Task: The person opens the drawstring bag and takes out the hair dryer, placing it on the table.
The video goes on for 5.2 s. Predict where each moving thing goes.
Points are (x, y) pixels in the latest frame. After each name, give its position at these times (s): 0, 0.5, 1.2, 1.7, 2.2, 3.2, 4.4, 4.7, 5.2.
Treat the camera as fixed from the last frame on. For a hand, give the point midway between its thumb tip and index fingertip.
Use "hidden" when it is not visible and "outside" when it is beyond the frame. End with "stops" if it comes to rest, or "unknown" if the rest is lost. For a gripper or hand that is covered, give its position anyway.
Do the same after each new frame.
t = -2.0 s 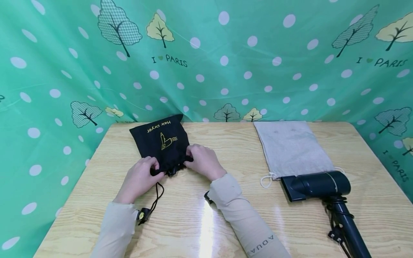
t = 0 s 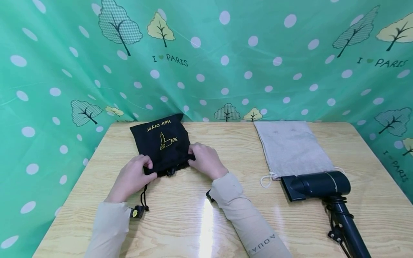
right hand: (187, 158) (189, 157) (192, 155) (192, 156) (195, 155) (192, 157) (180, 170) (178, 171) (174, 176)

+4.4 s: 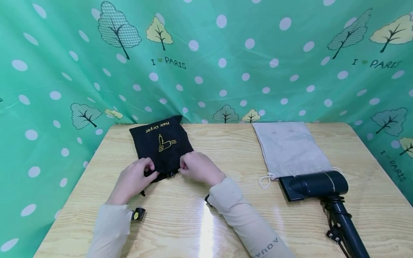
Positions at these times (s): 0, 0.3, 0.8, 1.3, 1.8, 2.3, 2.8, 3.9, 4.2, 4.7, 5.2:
left hand: (151, 174) (152, 174) (153, 174) (152, 173) (151, 170) (150, 171) (149, 172) (151, 167) (152, 168) (152, 167) (147, 164)
right hand: (179, 172) (177, 173) (173, 177) (170, 175) (167, 176) (166, 175) (167, 173) (171, 175) (174, 176) (178, 172) (178, 172)

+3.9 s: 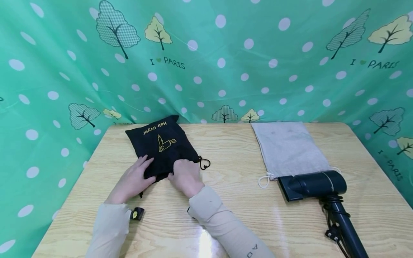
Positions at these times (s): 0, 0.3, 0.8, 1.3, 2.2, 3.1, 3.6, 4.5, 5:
left hand: (150, 168) (151, 168) (151, 167) (146, 164) (145, 161) (131, 143) (127, 143) (125, 138) (122, 141)
right hand: (170, 176) (173, 176) (177, 172) (177, 172) (179, 172) (184, 172) stops

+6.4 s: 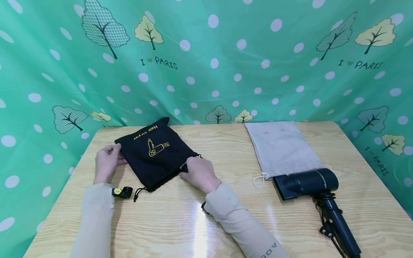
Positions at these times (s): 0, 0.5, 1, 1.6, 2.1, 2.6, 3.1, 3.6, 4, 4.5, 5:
white hair dryer: (183, 166) (186, 164) (186, 164) (189, 164) (187, 164) (190, 163) (191, 163) (190, 164) (193, 164) stops
left hand: (116, 146) (112, 146) (116, 148) (116, 148) (118, 149) (115, 148) (120, 146) (125, 147) (122, 147) (122, 147) (124, 158)
right hand: (182, 176) (187, 174) (185, 173) (190, 173) (188, 172) (193, 171) stops

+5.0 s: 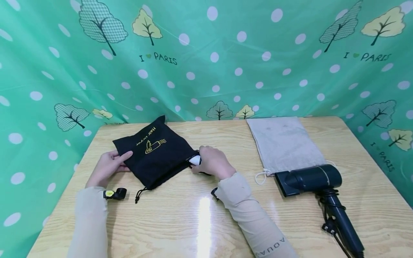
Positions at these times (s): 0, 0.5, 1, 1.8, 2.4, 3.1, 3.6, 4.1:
left hand: (126, 154) (121, 151) (118, 150) (111, 150) (108, 150) (108, 144) (136, 138) (145, 144)

